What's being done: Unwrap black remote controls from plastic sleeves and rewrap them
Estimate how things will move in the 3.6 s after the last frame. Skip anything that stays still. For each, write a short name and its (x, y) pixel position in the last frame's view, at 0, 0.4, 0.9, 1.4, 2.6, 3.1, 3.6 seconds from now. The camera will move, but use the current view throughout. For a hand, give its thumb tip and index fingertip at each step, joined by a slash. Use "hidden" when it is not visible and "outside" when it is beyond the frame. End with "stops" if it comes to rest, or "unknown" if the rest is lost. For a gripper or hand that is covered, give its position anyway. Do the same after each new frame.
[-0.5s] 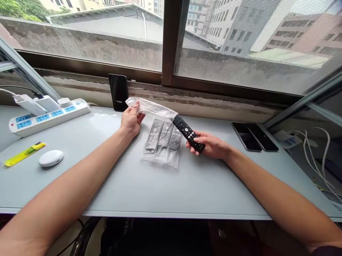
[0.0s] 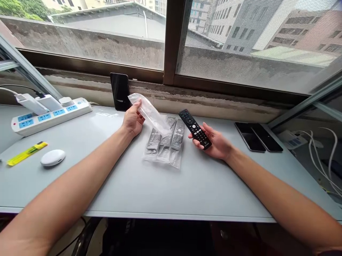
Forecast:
black remote control: (195, 129) (199, 132) (197, 130) (197, 126) (196, 133) (195, 139) (193, 138)
clear plastic sleeve: (150, 114) (153, 121) (156, 123) (154, 120) (146, 126) (138, 139) (131, 144)
left hand: (142, 100)/(141, 102) (142, 104)/(148, 104) (148, 104)/(154, 106) (142, 101)/(151, 104) (147, 103)/(148, 105) (152, 109)/(145, 114) (148, 113)/(140, 122)
right hand: (198, 126)/(192, 130) (198, 130)/(193, 131) (199, 128)/(193, 129) (200, 125)/(193, 126) (196, 132)/(197, 115) (190, 134)/(187, 127) (189, 135)/(184, 133)

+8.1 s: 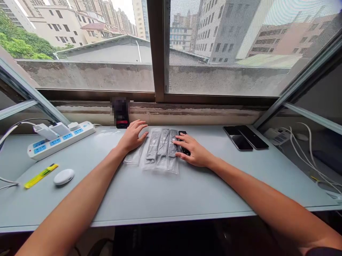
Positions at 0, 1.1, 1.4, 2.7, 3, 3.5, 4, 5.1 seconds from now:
black remote control: (184, 144) (184, 144) (184, 144) (184, 144) (184, 144) (184, 144) (187, 137) (190, 135)
left hand: (148, 132)/(148, 127) (131, 123)/(114, 108) (129, 123)/(115, 107) (130, 122)/(116, 107) (133, 128)/(122, 113) (135, 127)/(125, 114) (146, 135)/(146, 129) (133, 127)/(124, 116)
right hand: (176, 155)/(171, 143) (176, 155)/(171, 144) (176, 154)/(170, 143) (176, 154)/(171, 143) (176, 154)/(171, 143) (177, 153)/(171, 143) (187, 143)/(179, 134) (188, 142)/(184, 131)

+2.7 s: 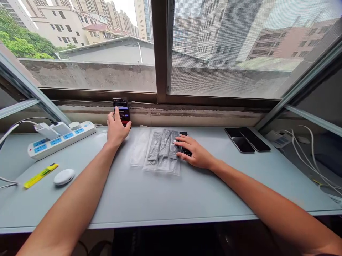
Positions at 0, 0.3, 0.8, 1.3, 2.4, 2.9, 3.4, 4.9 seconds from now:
black remote control: (185, 144) (185, 144) (185, 144) (188, 138) (191, 136) (192, 132) (200, 134) (194, 132)
clear plastic sleeve: (139, 147) (139, 147) (139, 147) (139, 147) (139, 147) (139, 147) (139, 146) (140, 140)
left hand: (131, 122)/(117, 107) (134, 128)/(124, 113) (136, 127)/(126, 114) (148, 135)/(147, 130) (134, 127)/(125, 116) (147, 133)/(142, 126) (147, 136)/(142, 138) (147, 130)/(154, 128)
right hand: (177, 155)/(172, 144) (178, 155)/(172, 144) (178, 154)/(173, 144) (188, 144)/(180, 135) (190, 143)/(185, 132) (189, 139)/(198, 123) (194, 128)/(197, 133) (195, 128)/(193, 124)

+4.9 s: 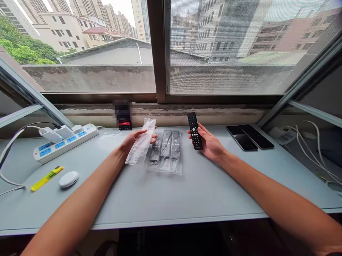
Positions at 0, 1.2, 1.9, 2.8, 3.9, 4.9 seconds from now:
black remote control: (194, 131) (196, 135) (196, 132) (183, 158) (172, 140) (155, 137)
clear plastic sleeve: (141, 142) (143, 142) (144, 137) (146, 133) (147, 136) (150, 136)
left hand: (148, 131)/(155, 128) (151, 131)/(158, 130) (146, 122)/(149, 121) (147, 119)/(145, 119) (169, 144)/(168, 135) (166, 141)/(166, 132)
right hand: (196, 128)/(194, 124) (196, 131)/(193, 128) (192, 135)/(194, 131) (181, 154)/(174, 150) (186, 141)/(182, 139) (186, 142)/(179, 139)

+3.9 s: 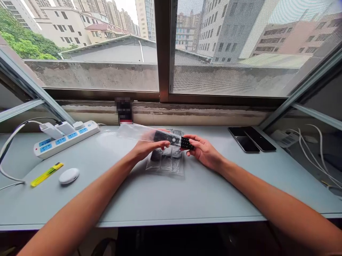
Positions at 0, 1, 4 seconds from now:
black remote control: (174, 140) (157, 136) (190, 148)
clear plastic sleeve: (150, 134) (152, 135) (190, 145)
left hand: (171, 144)/(170, 135) (168, 140)/(169, 131) (162, 195)/(170, 188)
right hand: (189, 141)/(184, 138) (189, 142)/(181, 138) (183, 158)/(180, 145)

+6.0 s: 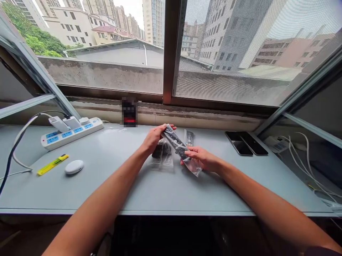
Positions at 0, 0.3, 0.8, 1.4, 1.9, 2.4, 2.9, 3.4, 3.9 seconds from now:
black remote control: (176, 143) (178, 145) (178, 147) (179, 146) (185, 156) (193, 140) (195, 137) (196, 134) (197, 135)
clear plastic sleeve: (181, 150) (181, 150) (178, 147) (176, 144) (164, 131) (141, 141) (143, 154) stops
left hand: (168, 124)/(174, 127) (169, 123)/(172, 123) (171, 126)/(175, 129) (173, 126)/(177, 134) (159, 116)/(165, 121) (148, 125)/(146, 122) (153, 133)/(154, 130) stops
right hand: (183, 154)/(179, 156) (183, 158)/(179, 161) (183, 158)/(180, 160) (183, 160)/(181, 159) (183, 157)/(183, 159) (193, 137)/(189, 139) (195, 134)/(192, 135) (199, 131)/(194, 132) (193, 140)/(198, 131)

